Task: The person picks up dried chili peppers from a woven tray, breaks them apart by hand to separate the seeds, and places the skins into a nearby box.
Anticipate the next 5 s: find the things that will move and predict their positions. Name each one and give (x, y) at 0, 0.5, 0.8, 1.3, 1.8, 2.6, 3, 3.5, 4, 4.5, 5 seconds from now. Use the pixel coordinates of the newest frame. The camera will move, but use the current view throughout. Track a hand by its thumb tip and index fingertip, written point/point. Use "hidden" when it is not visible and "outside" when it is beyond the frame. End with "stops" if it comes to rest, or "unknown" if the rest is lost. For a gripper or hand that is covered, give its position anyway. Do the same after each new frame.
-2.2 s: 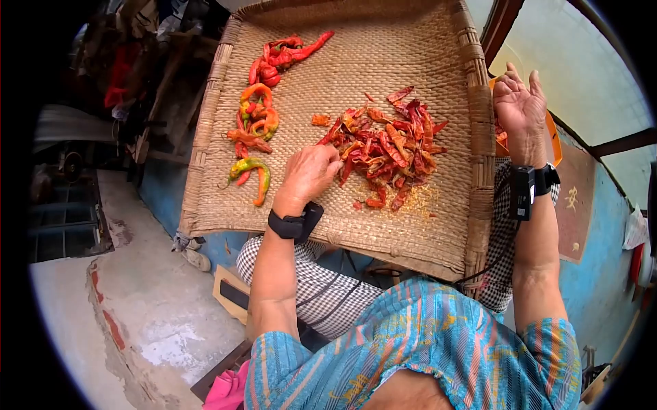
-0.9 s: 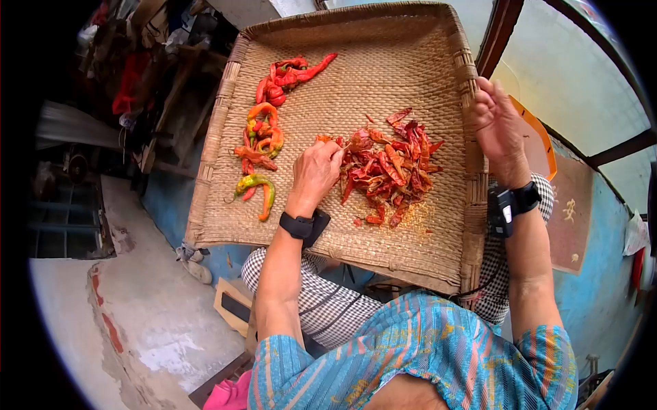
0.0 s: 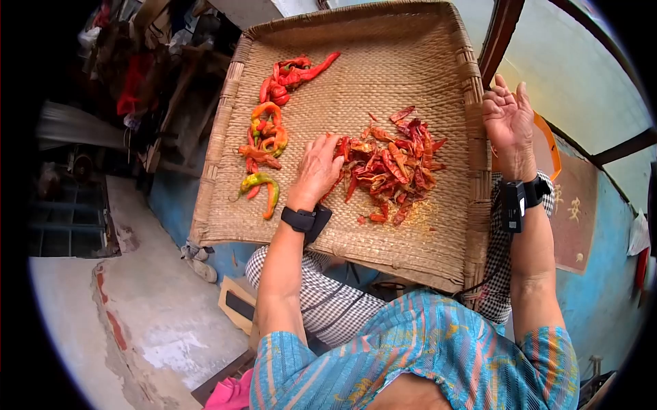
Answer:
red dried chili piece: hidden (362, 159) (379, 159) hidden hidden hidden hidden hidden hidden hidden hidden
left hand: (339, 155)/(335, 134) (371, 162)/(371, 149) (368, 161)/(369, 149) (372, 164)/(387, 148) (379, 160)/(383, 146) (360, 146)/(366, 140) (339, 178)/(334, 166) (371, 150)/(370, 144) (385, 161)/(386, 145) (375, 158)/(373, 155) (364, 158)/(360, 155)
right hand: (521, 79)/(499, 74) (417, 101)/(407, 109) (388, 156)/(381, 145) (509, 80)/(497, 80) (406, 111)/(405, 124) (387, 137)/(391, 137) (524, 80)/(509, 79) (376, 168)/(377, 166) (521, 80)/(502, 76) (401, 125)/(404, 131) (408, 141)/(414, 134)

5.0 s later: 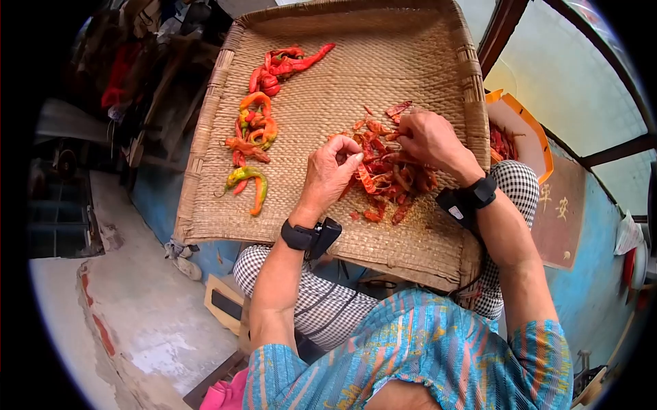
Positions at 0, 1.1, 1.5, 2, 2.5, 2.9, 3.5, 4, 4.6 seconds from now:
bright red dried chili: hidden (375, 143) (380, 145) (528, 90) hidden hidden hidden hidden hidden
pale orange dried chili: hidden hidden hidden hidden (390, 141) (403, 145) (433, 117) hidden hidden
left hand: (361, 153)/(357, 149) (377, 150)/(380, 151) (383, 154)/(387, 159) (412, 182)/(420, 152) (390, 149)/(386, 138) (407, 151)/(406, 145) (389, 161)/(387, 154) (416, 150)/(405, 125) (407, 150)/(407, 144)
right hand: (405, 137)/(411, 129) (471, 88)/(456, 88) (389, 151)/(394, 157) (528, 85)/(515, 83) (437, 123)/(431, 123) (417, 157)/(417, 158) (451, 131)/(451, 130) (526, 97)/(515, 100) (444, 135)/(437, 129)

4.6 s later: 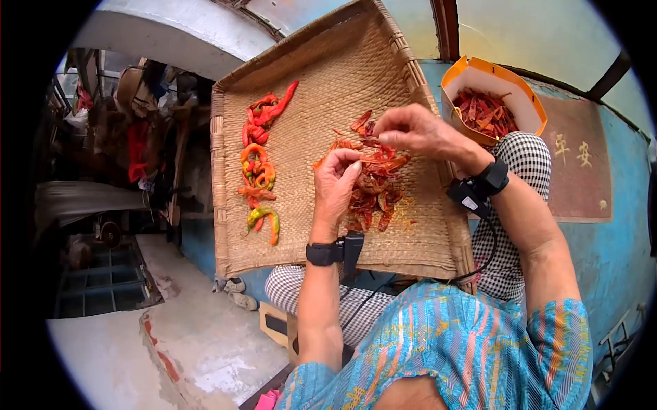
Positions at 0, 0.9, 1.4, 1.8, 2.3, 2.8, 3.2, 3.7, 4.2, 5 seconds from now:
dark red dried chili: (361, 121) (366, 134) (369, 141) (400, 95) hidden hidden hidden hidden hidden hidden
red dried chili piece: hidden hidden hidden hidden (368, 137) (375, 121) hidden hidden hidden hidden
long red dried chili: hidden hidden hidden hidden hidden hidden hidden (353, 148) (376, 101) hidden
red dried chili piece: hidden hidden hidden hidden hidden hidden hidden hidden (346, 162) (372, 138)
left hand: (360, 161)/(360, 156) (368, 133)/(371, 114) (358, 143)/(355, 134) (368, 128)/(362, 124) (368, 143)/(359, 139) (379, 136)/(375, 128) (383, 148)/(382, 133) (365, 152)/(358, 142) (351, 161)/(348, 155) (372, 162)/(361, 150)
right hand: (377, 139)/(377, 133) (447, 46)/(430, 53) (376, 143)/(379, 130) (407, 87)/(409, 87) (415, 84)/(421, 78) (381, 109)/(386, 109) (455, 63)/(458, 55) (364, 149)/(359, 137) (392, 80)/(401, 79) (383, 138)/(389, 130)

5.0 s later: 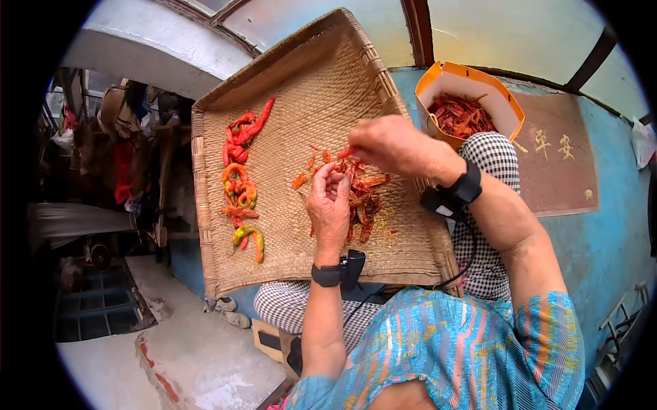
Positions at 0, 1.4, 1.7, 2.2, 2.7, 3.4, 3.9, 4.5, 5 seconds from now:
yellowish dried chili piece: hidden (324, 170) (323, 170) (424, 68) hidden hidden hidden hidden hidden
left hand: (348, 176)/(337, 164) (326, 181)/(318, 175) (323, 179)/(321, 172) (321, 171)/(321, 160) (316, 180)/(315, 177) (315, 179)/(316, 177) (317, 193)/(313, 181) (321, 189)/(318, 179) (319, 203)/(315, 185)
right hand: (356, 151)/(362, 143) (383, 103)/(380, 94) (338, 175)/(332, 164) (426, 66)/(428, 58) (332, 181)/(329, 169) (372, 108)/(365, 92) (350, 115)/(346, 109) (334, 190)/(324, 178) (413, 76)/(415, 69)

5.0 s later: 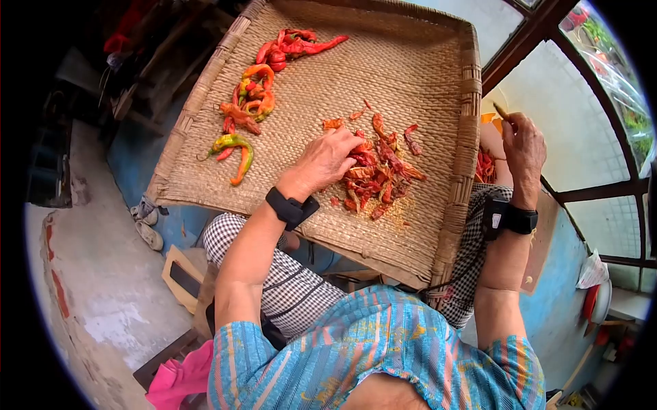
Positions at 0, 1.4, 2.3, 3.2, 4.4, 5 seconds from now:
slender red dried chili: hidden hidden (343, 117) (334, 123) (359, 115) (502, 101)
left hand: (352, 159)/(360, 139) (353, 152)/(350, 140) (345, 123)/(346, 120) (343, 124)/(346, 123) (361, 123)/(368, 121) (358, 170)/(350, 161)
right hand: (506, 118)/(510, 115) (509, 118)/(514, 118) (407, 153)/(411, 147) (509, 135)/(513, 131) (466, 126)/(467, 111) (491, 108)/(492, 105)

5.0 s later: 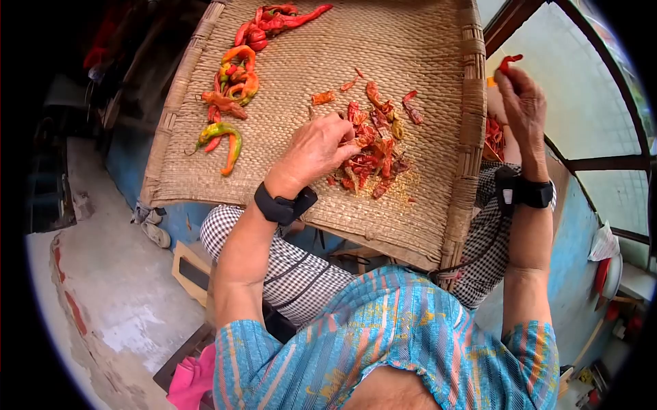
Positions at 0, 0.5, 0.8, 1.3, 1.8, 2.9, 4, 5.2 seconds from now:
broad red dried chili: hidden (362, 113) (388, 104) hidden hidden hidden hidden hidden
reddish-brown dried chili: hidden hidden hidden hidden hidden hidden (416, 109) (447, 75)
left hand: (354, 146)/(343, 136) (356, 111)/(357, 110) (361, 108)/(368, 105) (352, 149)/(350, 140) (356, 107)/(359, 111) (405, 84)/(402, 80) (408, 111)/(413, 94) (446, 87)/(438, 83)
right hand: (498, 70)/(499, 66) (411, 107)/(410, 97) (379, 112)/(378, 109) (496, 82)/(501, 75) (351, 125)/(365, 123) (453, 91)/(453, 70) (465, 92)/(474, 90) (444, 81)/(440, 88)

